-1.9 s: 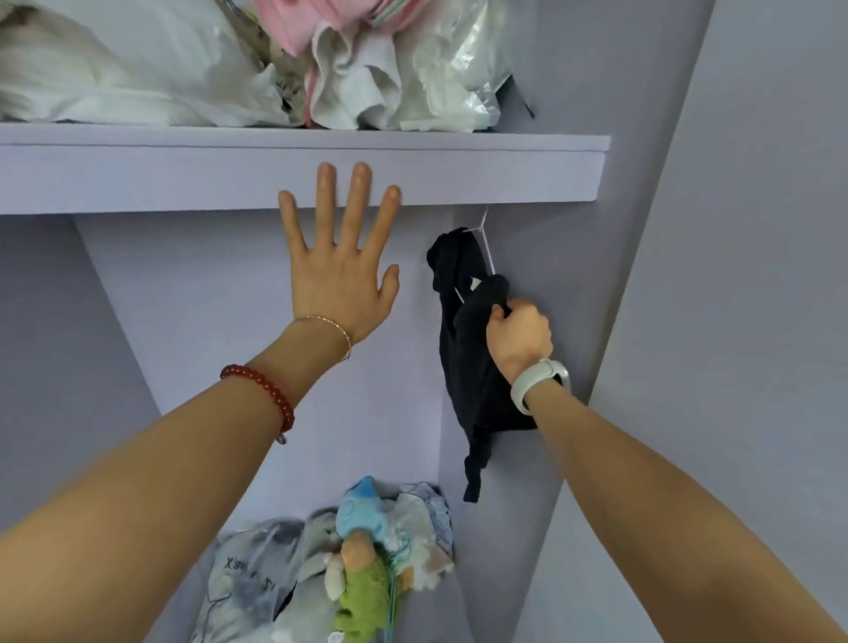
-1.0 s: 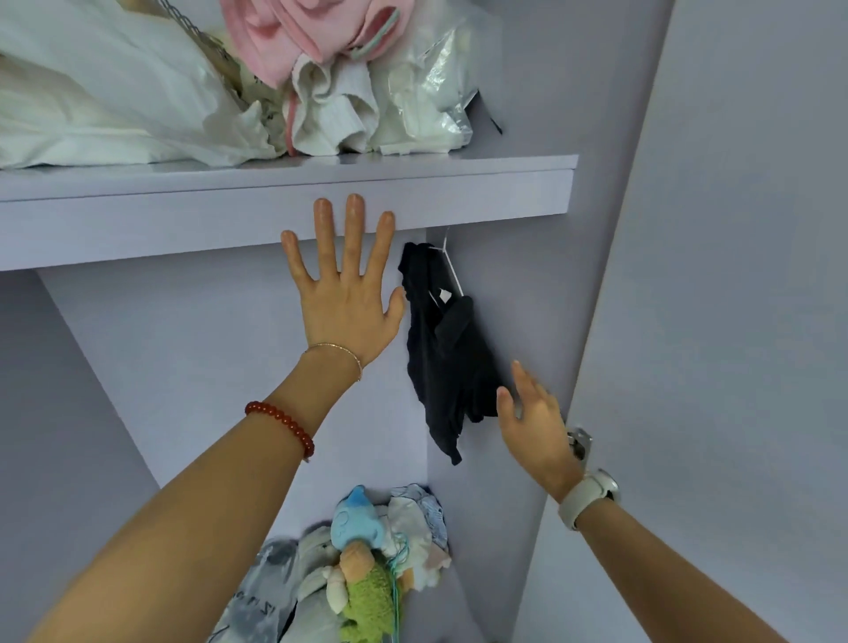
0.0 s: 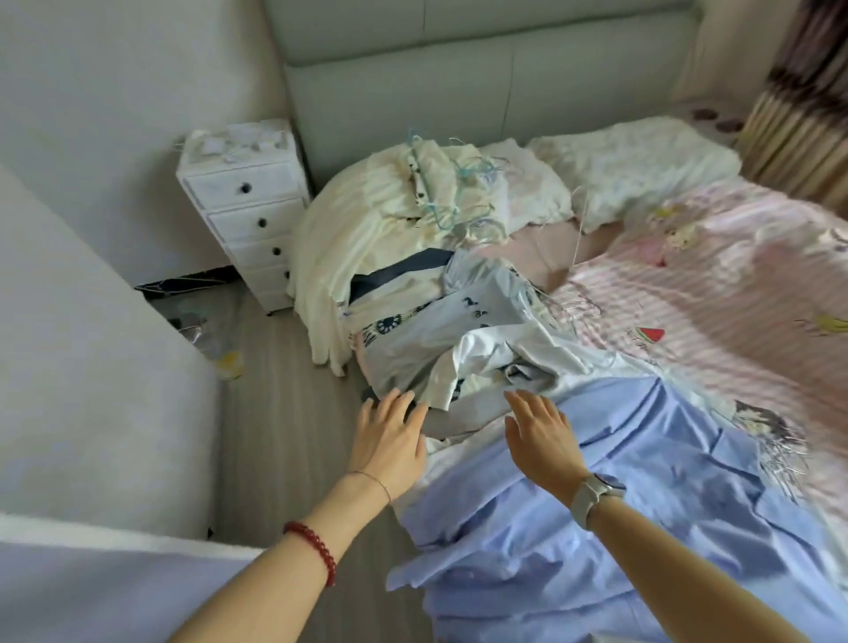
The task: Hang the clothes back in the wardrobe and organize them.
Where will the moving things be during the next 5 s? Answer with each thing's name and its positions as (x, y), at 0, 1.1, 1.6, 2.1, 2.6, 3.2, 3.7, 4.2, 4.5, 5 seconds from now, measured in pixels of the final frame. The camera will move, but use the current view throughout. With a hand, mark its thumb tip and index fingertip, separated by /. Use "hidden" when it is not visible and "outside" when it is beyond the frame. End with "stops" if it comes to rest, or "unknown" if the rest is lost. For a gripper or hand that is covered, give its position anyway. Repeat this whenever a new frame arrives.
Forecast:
grey printed T-shirt on hanger: (444, 325) (470, 326) (465, 296) (451, 269) outside outside hidden hidden hidden hidden
left hand: (424, 423)/(425, 388) (541, 368)/(532, 351) (492, 338)/(488, 318) (344, 231)/(354, 259) outside unknown
right hand: (510, 418)/(509, 393) (567, 323)/(566, 326) (531, 249)/(520, 253) (456, 161)/(436, 154) (306, 523)/(336, 510) unknown

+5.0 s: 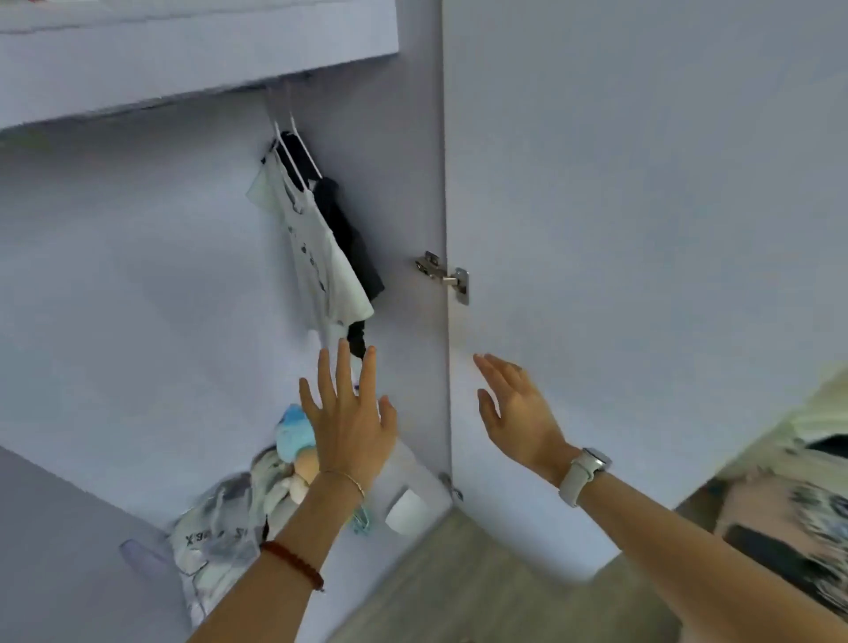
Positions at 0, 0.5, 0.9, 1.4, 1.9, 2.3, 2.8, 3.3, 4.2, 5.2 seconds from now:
blue and cream crochet cardigan on hanger: (808, 517) (808, 517) (808, 517) outside outside outside outside outside (455, 505) (336, 466)
left hand: (384, 395)/(369, 351) outside outside outside outside outside outside outside (317, 468)/(326, 469) (162, 417)/(152, 395)
right hand: (482, 394)/(478, 364) outside outside outside outside outside outside outside (561, 455)/(552, 441) (392, 348)/(403, 355)

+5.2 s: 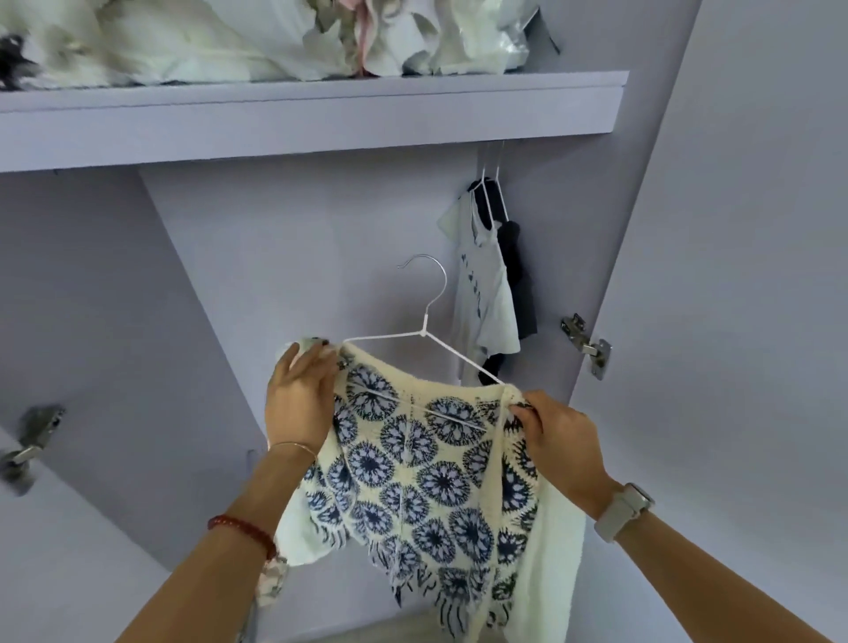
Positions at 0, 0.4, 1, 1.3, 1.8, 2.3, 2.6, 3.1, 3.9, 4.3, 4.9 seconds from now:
blue and cream crochet cardigan on hanger: (424, 477) (435, 367) (437, 277) (442, 285) (456, 291) (440, 315) stops
left hand: (328, 372)/(329, 354) (382, 248)/(383, 205) (383, 184)/(373, 122) (387, 180)/(377, 122) (390, 187)/(377, 121) (508, 452)/(512, 403) outside outside unknown
right hand: (514, 398)/(522, 410) (501, 311)/(509, 312) (490, 242)/(488, 232) (479, 242)/(476, 234) (480, 269)/(483, 244) (603, 501)/(603, 471) outside unknown

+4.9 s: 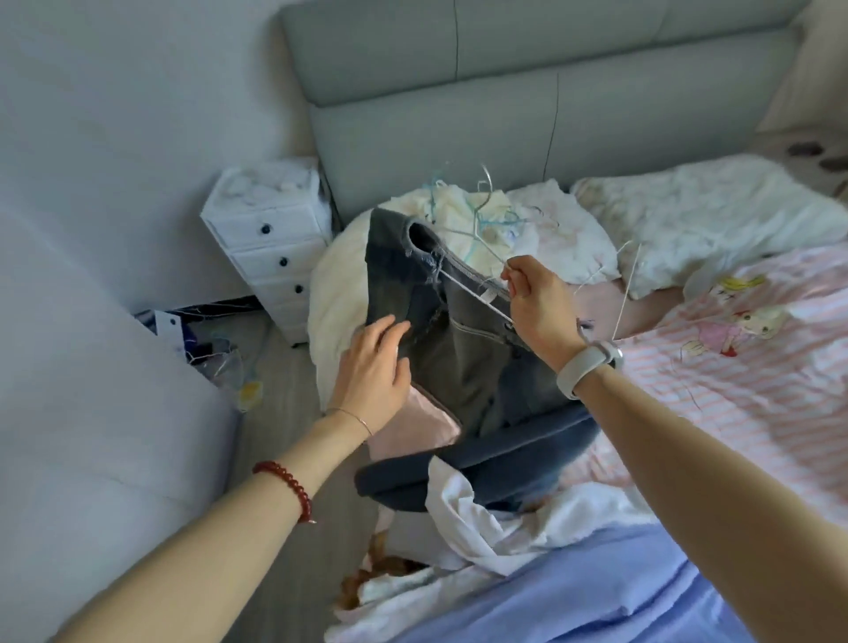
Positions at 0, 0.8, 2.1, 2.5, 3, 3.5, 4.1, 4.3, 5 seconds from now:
denim jacket on hanger: (470, 371) (267, 469) outside hidden hidden hidden hidden hidden hidden
left hand: (401, 356)/(401, 326) outside unknown
right hand: (516, 269)/(502, 277) (302, 135)/(277, 144) outside unknown

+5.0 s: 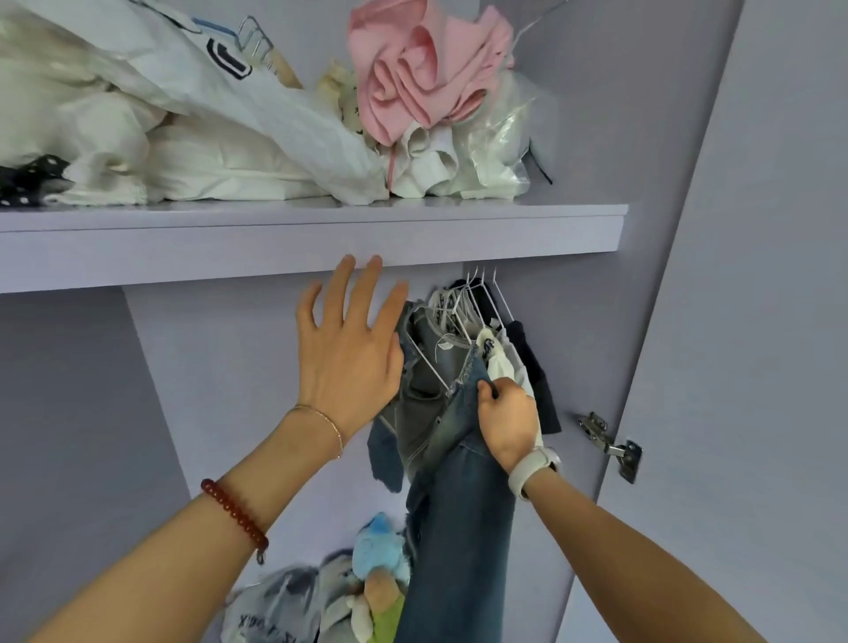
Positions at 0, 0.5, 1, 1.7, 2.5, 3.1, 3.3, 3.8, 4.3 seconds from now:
denim jacket on hanger: (450, 464) (467, 405) (462, 408) (487, 456) stops
left hand: (386, 329)/(392, 283) (404, 286)/(406, 230) (403, 299)/(407, 241) outside unknown
right hand: (485, 378)/(487, 400) (487, 332)/(488, 334) (490, 363)/(494, 340) outside unknown

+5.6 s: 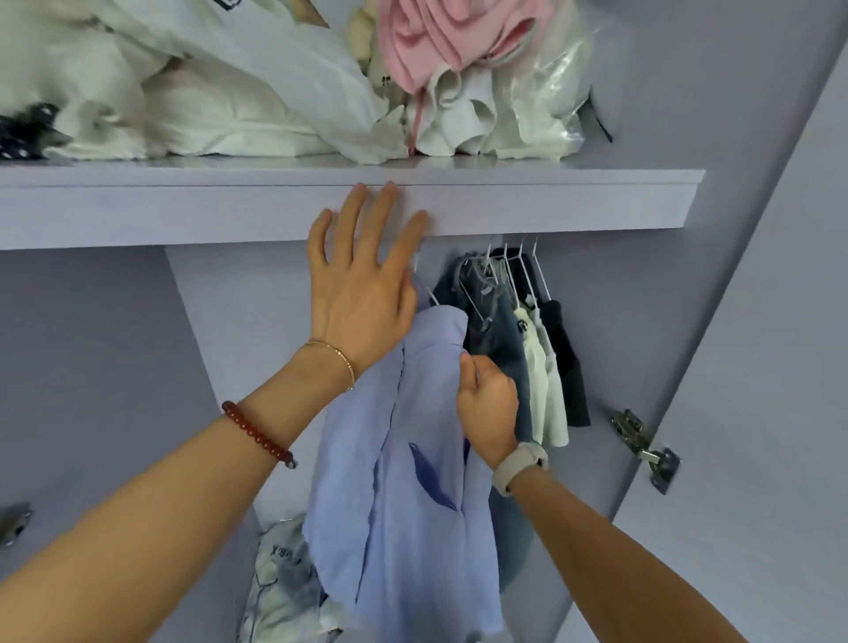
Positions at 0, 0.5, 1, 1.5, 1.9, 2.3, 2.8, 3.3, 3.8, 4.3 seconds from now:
blue collared shirt on hanger: (404, 477) (436, 445) (459, 449) (480, 427) hidden hidden hidden hidden hidden hidden
left hand: (397, 266)/(409, 212) (407, 267)/(420, 189) (420, 310)/(428, 237) outside outside unknown
right hand: (465, 354)/(468, 386) (486, 318)/(487, 331) (482, 407)/(484, 381) outside unknown

